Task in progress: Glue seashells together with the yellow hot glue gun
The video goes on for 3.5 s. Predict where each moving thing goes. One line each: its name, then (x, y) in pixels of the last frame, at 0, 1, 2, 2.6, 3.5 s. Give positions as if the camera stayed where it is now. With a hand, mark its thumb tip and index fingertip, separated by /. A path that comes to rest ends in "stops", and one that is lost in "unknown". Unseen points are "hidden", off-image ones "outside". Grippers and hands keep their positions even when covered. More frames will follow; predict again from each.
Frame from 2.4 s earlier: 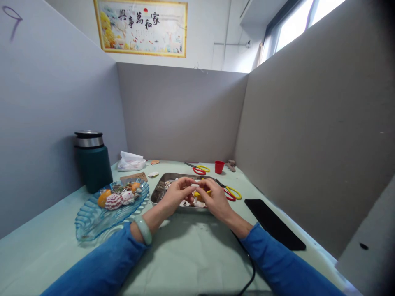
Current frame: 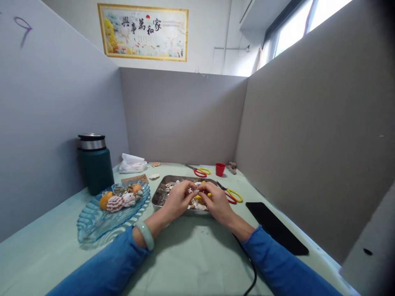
left hand: (197, 193)/(196, 191) (142, 186)/(140, 186) (179, 186)/(175, 189) (178, 186)/(177, 188) unknown
right hand: (200, 192)/(198, 193) (200, 192)/(198, 192) (257, 222)/(271, 209) (256, 221)/(269, 212) (206, 199)/(206, 188)

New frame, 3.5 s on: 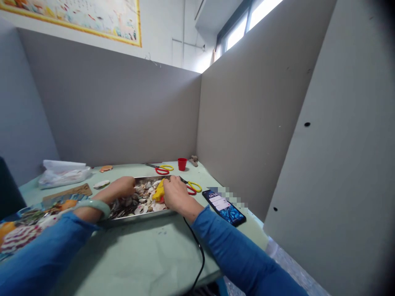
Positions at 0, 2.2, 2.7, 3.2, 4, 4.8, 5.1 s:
yellow hot glue gun: (160, 192) (159, 176) (160, 177) (161, 174) (161, 171) (155, 181) (148, 190)
small metal clip: hidden hidden hidden hidden (152, 186) (136, 176) (135, 173)
right hand: (165, 198)/(166, 187) (157, 187)/(159, 187) (157, 187)/(160, 188) (157, 185)/(159, 184) (156, 186)/(157, 182) (161, 187)/(159, 185) (161, 194)/(154, 188)

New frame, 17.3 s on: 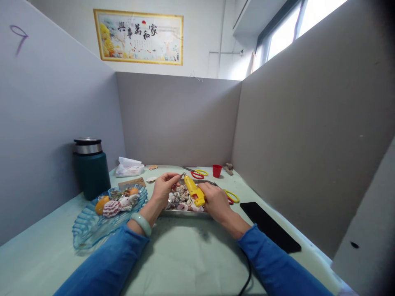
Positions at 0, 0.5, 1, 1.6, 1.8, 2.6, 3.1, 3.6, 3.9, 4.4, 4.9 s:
yellow hot glue gun: (194, 191) (197, 190) (204, 198) stops
small metal clip: (181, 175) (180, 175) (182, 177) (193, 181) (195, 182) (201, 183) (201, 184) (200, 185) stops
left hand: (181, 176)/(179, 176) (181, 177)/(177, 175) (182, 178)/(180, 176) (191, 183)/(190, 180) (194, 185)/(192, 182) unknown
right hand: (203, 196)/(197, 191) (207, 196)/(201, 191) (207, 206)/(208, 198) (200, 185)/(198, 183) (198, 185)/(196, 185) (203, 184)/(202, 186) (203, 185)/(203, 187) (202, 186)/(201, 187) (202, 187)/(200, 187) stops

